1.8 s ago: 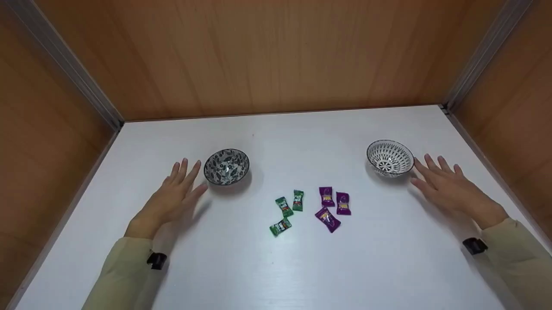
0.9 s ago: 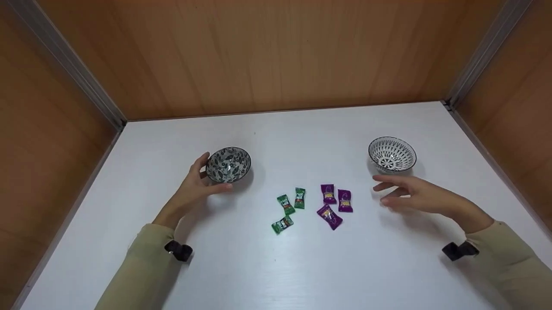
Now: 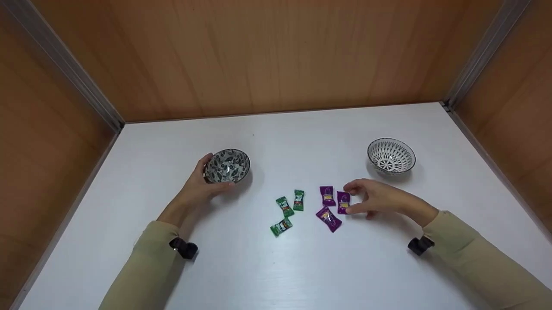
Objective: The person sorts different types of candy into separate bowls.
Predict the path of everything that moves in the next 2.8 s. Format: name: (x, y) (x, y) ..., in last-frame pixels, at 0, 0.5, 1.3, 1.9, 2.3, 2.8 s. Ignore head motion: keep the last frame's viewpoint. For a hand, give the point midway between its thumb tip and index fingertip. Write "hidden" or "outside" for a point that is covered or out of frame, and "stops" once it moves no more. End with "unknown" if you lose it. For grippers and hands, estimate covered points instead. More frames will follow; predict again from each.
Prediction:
purple wrapped candy: (343, 202) (343, 201) (345, 204) (347, 200) (339, 191) (314, 182)
right hand: (342, 202) (340, 203) (341, 204) (340, 201) (334, 192) (307, 183)

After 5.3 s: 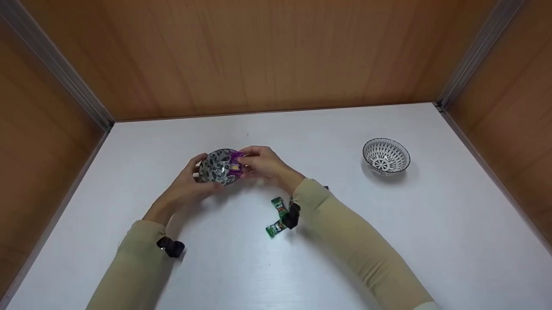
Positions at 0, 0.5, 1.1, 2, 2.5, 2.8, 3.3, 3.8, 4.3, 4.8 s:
purple wrapped candy: (236, 164) (222, 174) stops
purple wrapped candy: (323, 218) (323, 218) (323, 218) (323, 218) (323, 218) (323, 217) (324, 218) (324, 217) (324, 218) (315, 209)
right hand: (233, 158) (236, 158) (259, 173) (319, 212) (318, 217) (318, 220) (319, 220) (320, 220) (321, 220) (310, 210)

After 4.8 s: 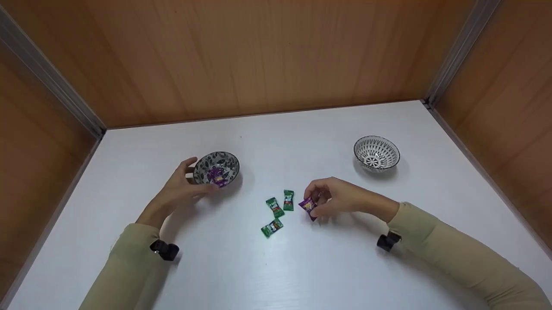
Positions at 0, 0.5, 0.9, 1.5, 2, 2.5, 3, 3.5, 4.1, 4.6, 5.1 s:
purple wrapped candy: (309, 208) (290, 192) (272, 182) (247, 168) (237, 159) (234, 157) (231, 160) (228, 174) stops
right hand: (305, 209) (284, 194) (268, 184) (240, 168) (232, 159) (229, 158) (225, 160) (226, 160) (231, 161) (244, 164) (258, 171)

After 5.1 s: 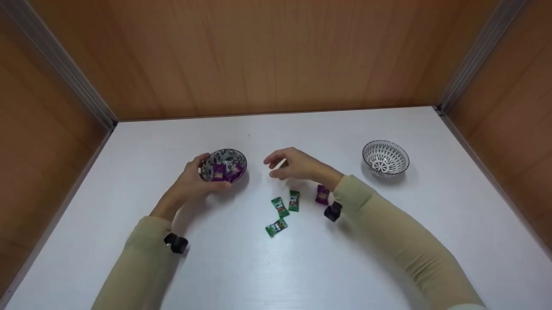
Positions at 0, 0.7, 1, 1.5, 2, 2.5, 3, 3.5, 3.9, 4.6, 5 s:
purple wrapped candy: (323, 195) (323, 193) (323, 194) (323, 190) (323, 189) (323, 188) (323, 183) (311, 178) (301, 175) (279, 157) (259, 153)
right hand: (264, 171) (309, 188) (316, 193) (318, 192) (317, 192) (316, 190) (316, 185) (307, 179) (297, 173) (276, 154) (256, 148)

